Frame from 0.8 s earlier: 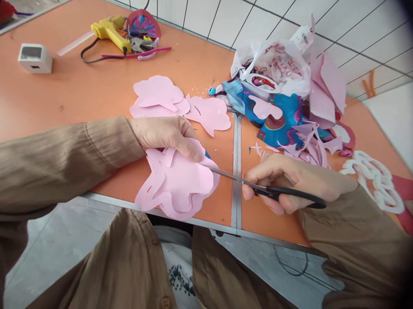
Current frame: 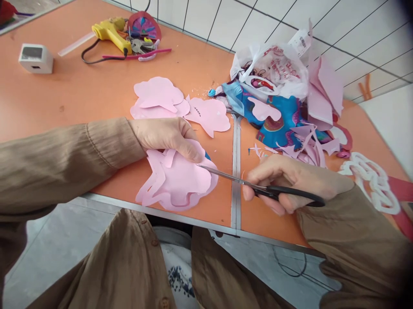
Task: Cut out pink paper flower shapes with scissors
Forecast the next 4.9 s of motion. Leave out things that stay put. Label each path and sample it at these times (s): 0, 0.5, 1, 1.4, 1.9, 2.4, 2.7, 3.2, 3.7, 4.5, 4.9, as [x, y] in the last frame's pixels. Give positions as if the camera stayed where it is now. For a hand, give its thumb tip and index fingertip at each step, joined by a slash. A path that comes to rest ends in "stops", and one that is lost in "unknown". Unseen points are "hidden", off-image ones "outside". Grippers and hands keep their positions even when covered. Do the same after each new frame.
black-handled scissors: [254, 186] [269, 151] [219, 138] [214, 137] [227, 133] [221, 138] [220, 138] [217, 138] [218, 136] [245, 118] [259, 171]
stack of pink paper flowers with blue patterned layer: [179, 178] [183, 181] [186, 180] [189, 177] [198, 169] [194, 176] [193, 176] [193, 182] [193, 182] [193, 180] [190, 177]
left hand: [206, 164]/[190, 164] [206, 160]/[186, 161] [205, 162]/[193, 165] [206, 161]/[187, 160] [207, 139]/[185, 149] [204, 147]/[193, 153] [207, 148]/[195, 155] [208, 155]/[193, 157] [211, 157]/[188, 156] [208, 152]/[185, 155] [203, 150]/[184, 153]
right hand: [272, 214]/[247, 202] [282, 180]/[254, 168] [207, 166]/[207, 143] [207, 161]/[203, 146] [216, 157]/[211, 139] [212, 162]/[207, 142] [212, 162]/[206, 143] [209, 163]/[205, 145] [207, 163]/[203, 144] [231, 142]/[227, 130] [266, 196]/[240, 182]

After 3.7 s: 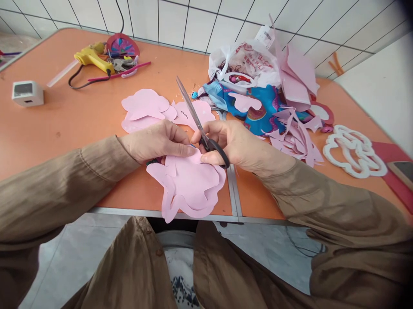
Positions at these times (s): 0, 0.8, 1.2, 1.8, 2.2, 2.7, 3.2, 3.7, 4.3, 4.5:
black-handled scissors: [204, 136] [222, 116] [245, 161] [246, 170] [242, 168] [237, 169] [234, 168] stops
left hand: [202, 155]/[180, 158] [198, 152]/[178, 158] [194, 150]/[177, 156] [193, 149]/[172, 152] [190, 147]/[174, 154] [191, 145]/[175, 151] [194, 145]/[174, 148] stops
right hand: [199, 161]/[193, 145] [215, 139]/[210, 129] [255, 181]/[231, 173] [257, 182]/[238, 184] [252, 182]/[235, 182] [248, 183]/[231, 183] [241, 183]/[226, 181] stops

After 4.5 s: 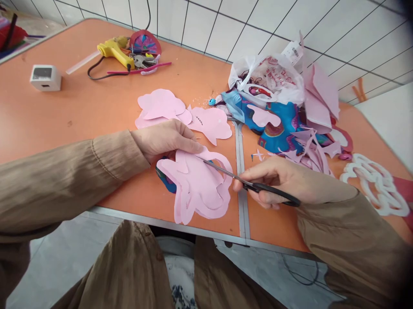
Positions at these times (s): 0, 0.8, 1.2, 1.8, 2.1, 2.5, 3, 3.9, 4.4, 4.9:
stack of pink paper flowers with blue patterned layer: [197, 185] [201, 180] [202, 179] [200, 182] [198, 186] [197, 186] [203, 181] stops
left hand: [207, 152]/[188, 153] [203, 145]/[190, 150] [203, 144]/[188, 150] [204, 148]/[187, 150] [209, 155]/[188, 156] [212, 155]/[189, 156] [207, 147]/[189, 152] [206, 145]/[196, 154] [205, 145]/[192, 153] [208, 149]/[188, 155]

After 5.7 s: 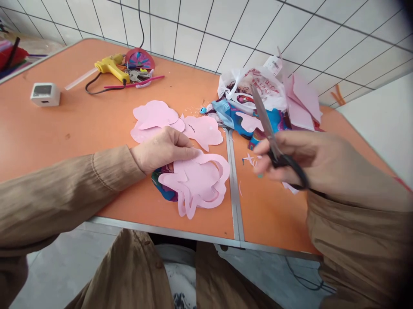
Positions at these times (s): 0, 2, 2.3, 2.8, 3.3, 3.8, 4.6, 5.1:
black-handled scissors: [274, 146] [217, 145] [215, 146] [212, 148] [214, 146] [210, 149] [237, 168] [241, 185]
stack of pink paper flowers with blue patterned layer: [197, 180] [201, 184] [200, 186] [200, 187] [201, 186] [198, 189] [197, 182] [195, 173]
left hand: [199, 155]/[179, 162] [214, 161]/[199, 170] [205, 167]/[197, 170] [202, 165]/[191, 171] [203, 158]/[193, 167] [203, 165]/[185, 171] [198, 157]/[179, 164] [194, 149]/[184, 158]
right hand: [253, 171]/[252, 157] [206, 165]/[207, 152] [205, 168]/[207, 155] [206, 169]/[202, 157] [205, 166]/[203, 155] [202, 167]/[200, 157] [229, 189]/[230, 184] [258, 203]/[236, 201]

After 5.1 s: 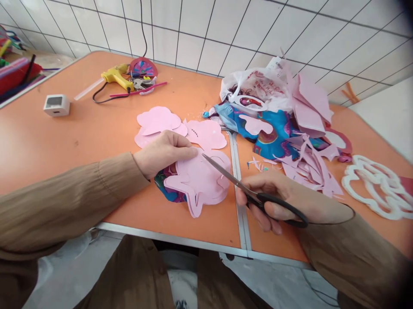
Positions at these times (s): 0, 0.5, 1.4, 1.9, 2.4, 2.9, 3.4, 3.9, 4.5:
black-handled scissors: [247, 191] [241, 193] [238, 193] stops
right hand: [265, 212]/[242, 208] [259, 212]/[240, 210] [237, 208]/[231, 208] [239, 207]/[231, 206] [236, 207]/[230, 206] [240, 206]/[232, 206] [238, 210]/[231, 208] [236, 208]/[231, 208] [237, 206]/[229, 206]

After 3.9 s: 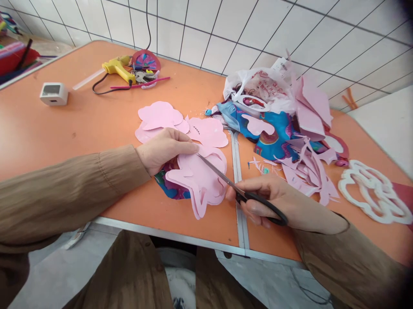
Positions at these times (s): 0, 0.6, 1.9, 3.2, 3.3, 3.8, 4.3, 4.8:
black-handled scissors: [239, 191] [238, 191] [240, 189] [239, 190] [239, 190] [239, 191] [305, 144] [216, 144]
stack of pink paper flowers with blue patterned layer: [199, 178] [200, 176] [202, 175] [202, 175] [202, 174] [201, 175] [202, 178] [203, 193]
left hand: [199, 150]/[194, 159] [200, 149]/[191, 158] [201, 149]/[190, 160] [200, 149]/[191, 159] [200, 149]/[191, 160] [203, 149]/[192, 159] [204, 153]/[194, 163] [209, 167]/[192, 175]
right hand: [237, 206]/[231, 207] [238, 205]/[229, 204] [248, 205]/[233, 204] [245, 203]/[233, 205] [244, 203]/[231, 204] [239, 203]/[229, 204] [271, 164]/[280, 146] [207, 169]/[210, 156]

